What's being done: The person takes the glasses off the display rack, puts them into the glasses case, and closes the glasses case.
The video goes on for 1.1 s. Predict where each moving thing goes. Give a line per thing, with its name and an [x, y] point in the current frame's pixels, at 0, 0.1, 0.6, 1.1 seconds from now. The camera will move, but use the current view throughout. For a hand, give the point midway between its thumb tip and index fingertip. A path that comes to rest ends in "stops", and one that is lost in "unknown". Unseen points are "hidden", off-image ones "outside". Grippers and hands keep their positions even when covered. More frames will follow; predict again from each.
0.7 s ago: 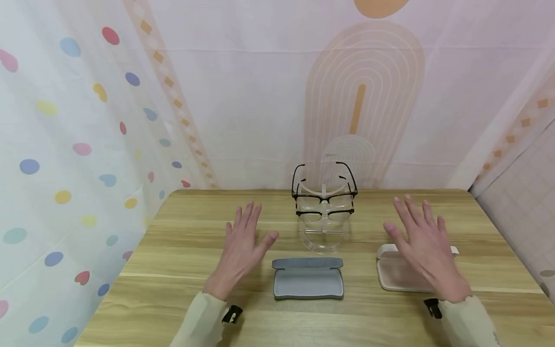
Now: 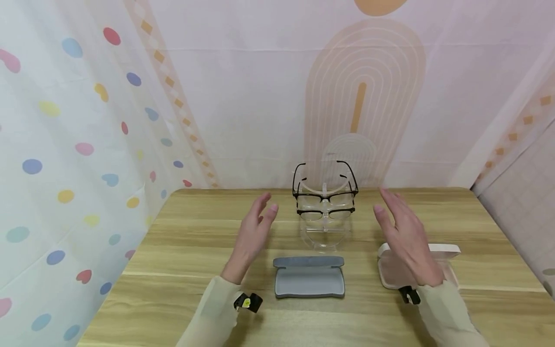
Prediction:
left hand: [261, 197] [262, 193] [267, 188] [274, 189]
right hand: [364, 196] [363, 194] [359, 186] [348, 183]

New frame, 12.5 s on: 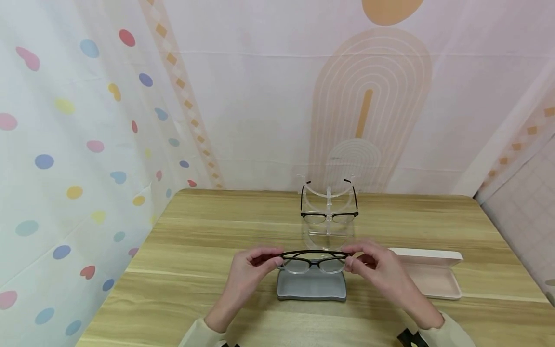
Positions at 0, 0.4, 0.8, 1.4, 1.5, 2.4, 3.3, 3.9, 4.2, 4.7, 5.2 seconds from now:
black-framed glasses: [314, 262] [314, 268] [314, 275] stops
left hand: [271, 255] [271, 262] [270, 268] [269, 273] stops
right hand: [330, 255] [329, 260] [331, 267] [329, 272] [328, 273] [329, 274] stops

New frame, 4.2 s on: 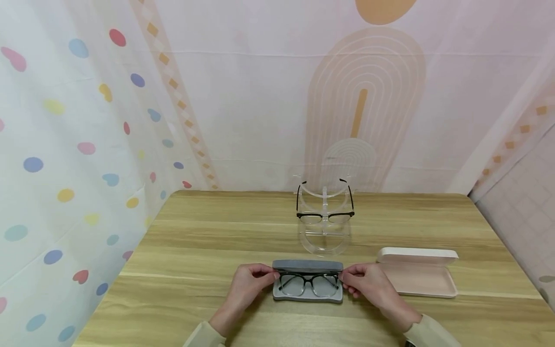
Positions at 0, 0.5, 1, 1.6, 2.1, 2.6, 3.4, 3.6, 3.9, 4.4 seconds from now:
left hand: [266, 273] [265, 274] [266, 274] [259, 270] [256, 258] [265, 257] [266, 261] [266, 264] [267, 268] [267, 274]
right hand: [326, 276] [324, 278] [324, 278] [330, 275] [333, 262] [323, 261] [319, 262] [319, 263] [319, 267] [319, 276]

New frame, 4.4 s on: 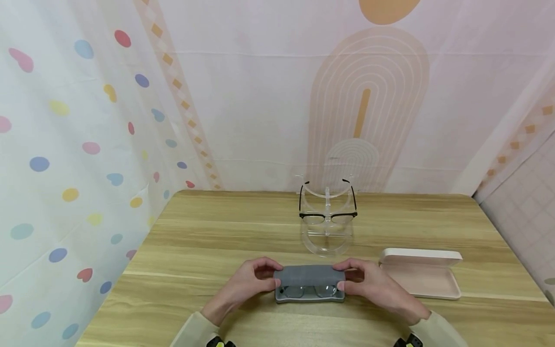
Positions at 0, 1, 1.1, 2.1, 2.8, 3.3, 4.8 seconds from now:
left hand: [269, 274] [270, 280] [270, 280] [271, 282] [267, 269] [262, 241] [279, 208]
right hand: [322, 276] [320, 277] [320, 277] [321, 283] [320, 274] [337, 245] [346, 201]

